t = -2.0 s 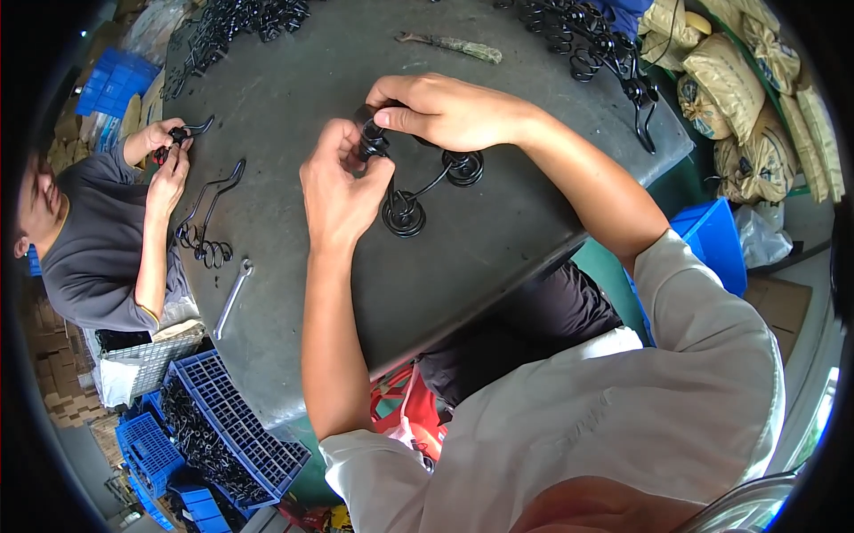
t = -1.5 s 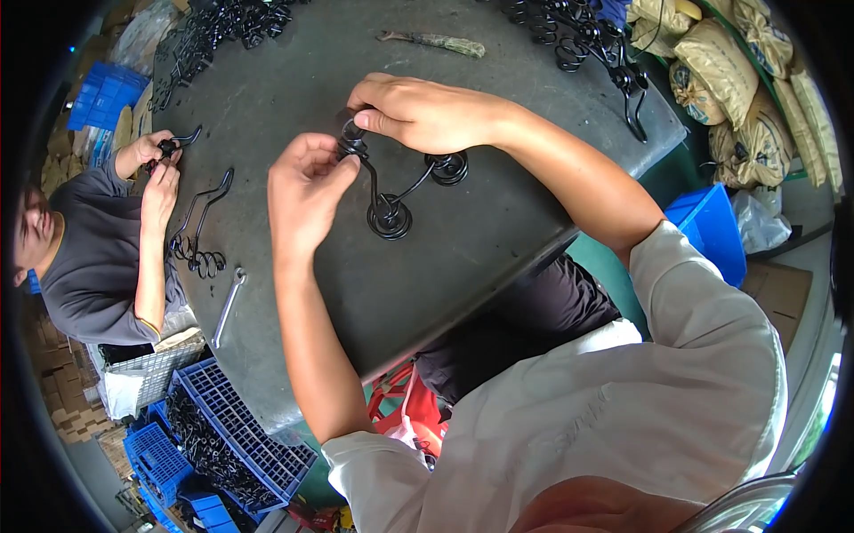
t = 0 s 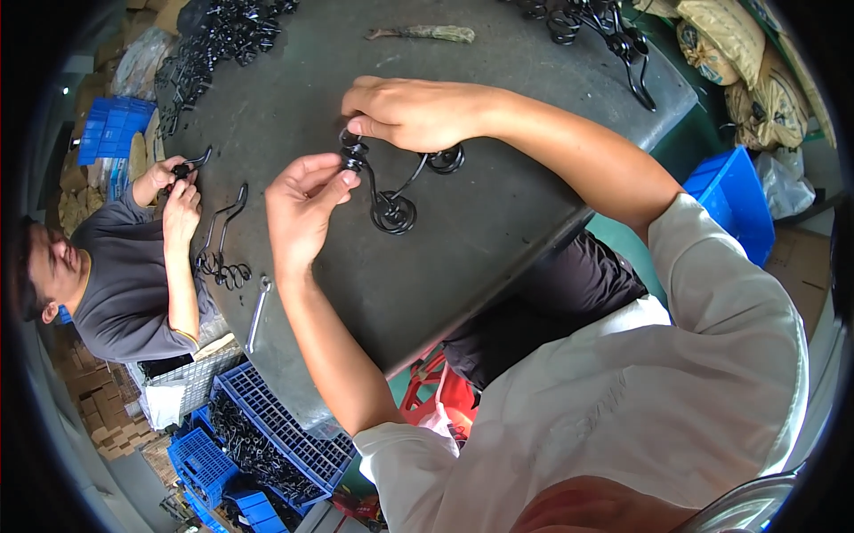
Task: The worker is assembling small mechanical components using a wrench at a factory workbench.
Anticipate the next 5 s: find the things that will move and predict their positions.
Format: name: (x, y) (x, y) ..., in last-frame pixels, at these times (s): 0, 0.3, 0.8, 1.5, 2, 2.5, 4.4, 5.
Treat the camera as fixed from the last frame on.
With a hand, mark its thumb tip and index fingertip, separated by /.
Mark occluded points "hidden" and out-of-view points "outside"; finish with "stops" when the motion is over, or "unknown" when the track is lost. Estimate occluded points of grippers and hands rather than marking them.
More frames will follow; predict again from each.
left hand: (350, 169)/(343, 162) (350, 163)/(343, 165) (362, 153)/(347, 156) (368, 149)/(338, 147) (363, 144)/(344, 144) stops
right hand: (351, 127)/(352, 119) (354, 121)/(355, 113) (352, 118)/(357, 113) (350, 125)/(359, 117) (339, 106)/(367, 109) (415, 91)/(432, 81) (385, 127)/(379, 113) (391, 123)/(396, 106)

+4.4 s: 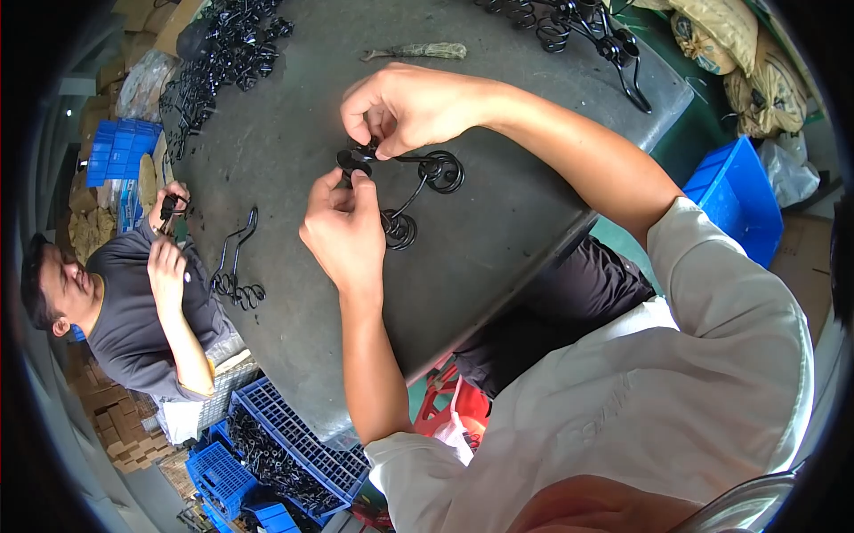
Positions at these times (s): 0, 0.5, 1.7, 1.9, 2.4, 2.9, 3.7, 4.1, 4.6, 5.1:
right hand: (384, 151)/(377, 137) (389, 146)/(392, 130) (387, 148)/(369, 137) (385, 147)/(371, 135) (372, 140)/(376, 135) stops

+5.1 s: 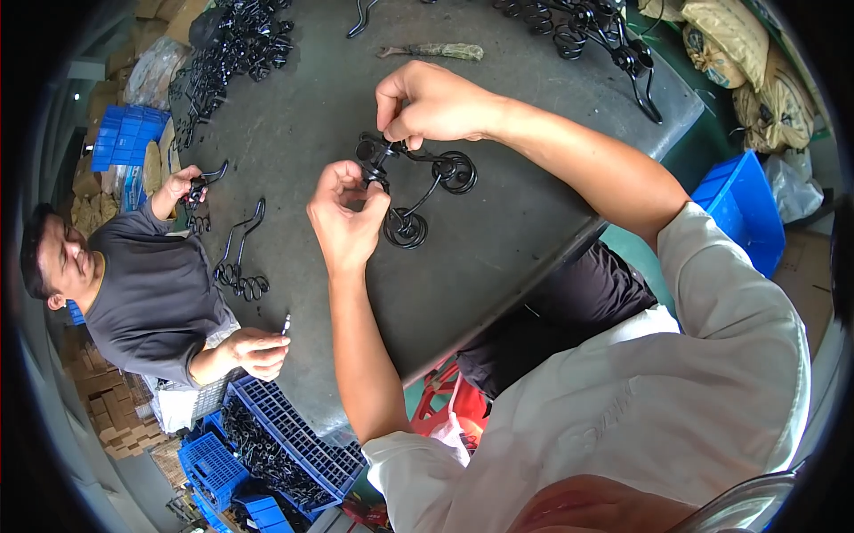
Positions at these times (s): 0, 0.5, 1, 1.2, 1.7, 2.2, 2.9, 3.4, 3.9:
left hand: (376, 183)/(364, 173) (372, 184)/(363, 175) (374, 187)/(359, 174) (376, 189)/(360, 175) (375, 190)/(360, 174) (370, 189)/(358, 177) (355, 156)/(382, 160) (358, 153)/(376, 155) (367, 154)/(378, 160)

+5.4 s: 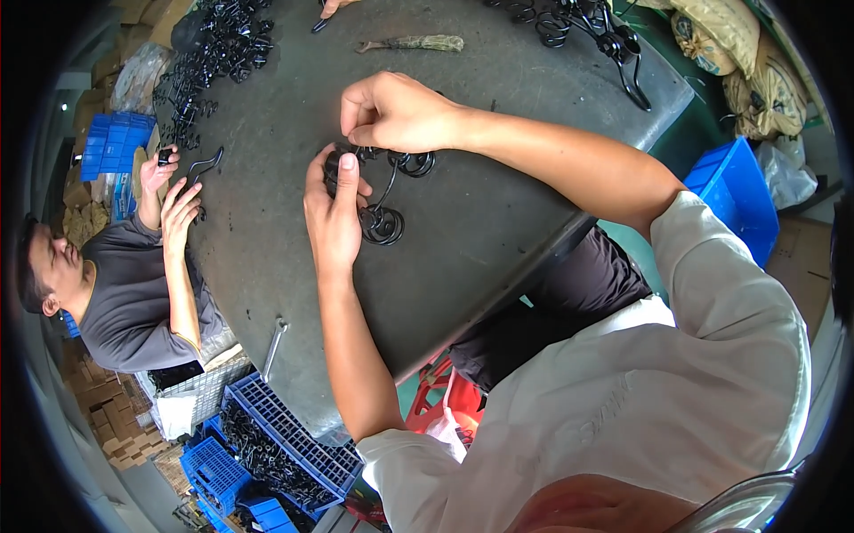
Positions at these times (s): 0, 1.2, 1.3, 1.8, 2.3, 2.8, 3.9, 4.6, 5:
black ring clamp with bolt: (338, 165) (339, 166) (339, 166) (344, 149) (334, 156) stops
small round black clamp plate: hidden hidden hidden (364, 144) (367, 134) (379, 127) hidden hidden hidden
left hand: (350, 152)/(342, 149) (335, 194)/(343, 206) (336, 192)/(343, 205) (338, 150)/(325, 144) (331, 161)/(327, 149) (331, 160)/(328, 148) (321, 151)/(327, 147) (324, 152)/(331, 145) (334, 154)/(326, 149)
right hand: (360, 138)/(355, 133) (362, 139)/(352, 136) (362, 139)/(353, 136) (360, 130)/(354, 126) (356, 120)/(352, 113) (367, 114)/(366, 111) (368, 148)/(350, 138) stops

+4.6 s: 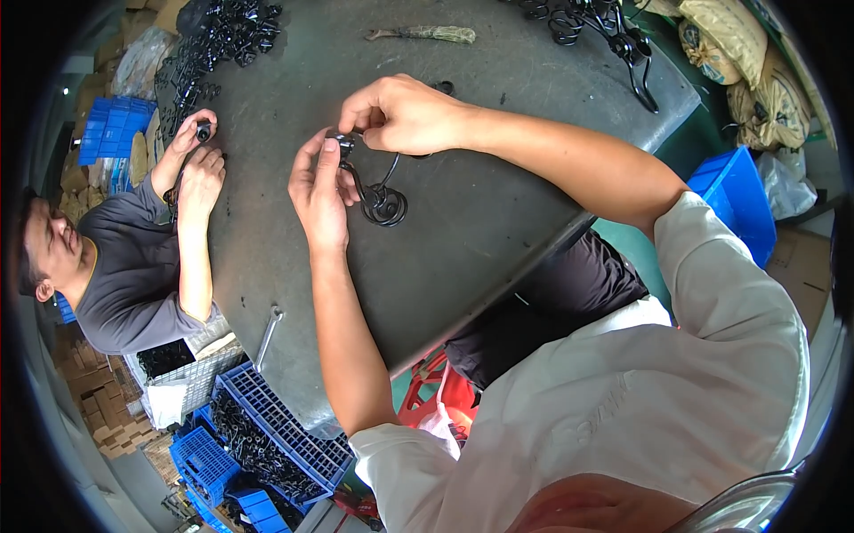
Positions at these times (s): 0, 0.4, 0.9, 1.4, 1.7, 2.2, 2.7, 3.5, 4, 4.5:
black wire saddle frame with two coil springs: (384, 177) (385, 176) (385, 177) (381, 182) (381, 184) (381, 183) (377, 188) (372, 191) (372, 191) (377, 182)
left hand: (328, 137)/(335, 132) (338, 140)/(330, 135) (289, 143)/(327, 135) (316, 131)/(338, 134) (344, 130)/(342, 131) (330, 129)/(335, 131) (332, 134)/(327, 142) (313, 147)/(324, 148) stops
right hand: (374, 138)/(352, 132) (373, 137)/(355, 130) (372, 137)/(360, 134) (370, 138)/(359, 136) (369, 138)/(359, 139) (366, 142)/(356, 141) (364, 147)/(354, 141) (366, 152)/(338, 140) (363, 153)/(342, 141) (390, 96)/(379, 84)

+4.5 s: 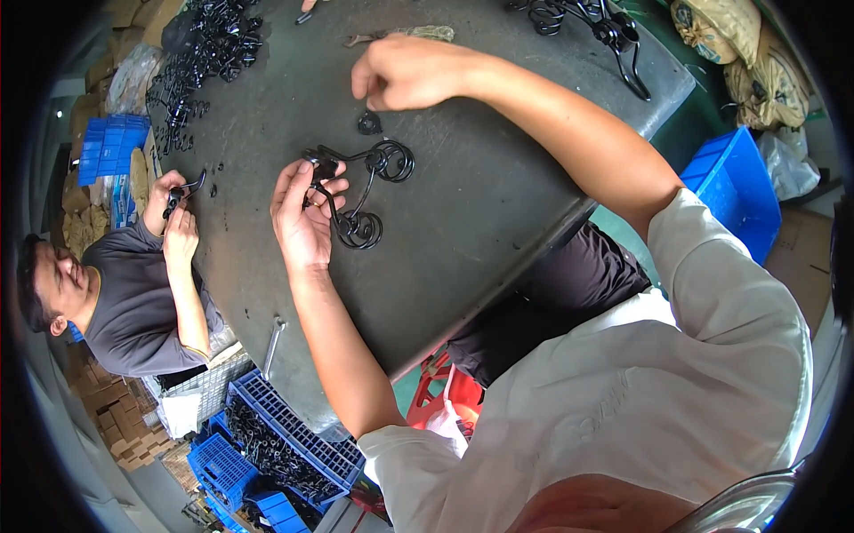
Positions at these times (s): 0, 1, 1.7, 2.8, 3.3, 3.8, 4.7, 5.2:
small round black clamp plate: (368, 123) (358, 116) hidden (324, 149) stops
right hand: (371, 104)/(360, 92) (356, 113)/(347, 105) (322, 139)/(313, 134) (315, 145)/(318, 134) (318, 151)/(317, 138) (323, 141)/(314, 128) (335, 150)/(331, 142) (336, 152)/(329, 137)

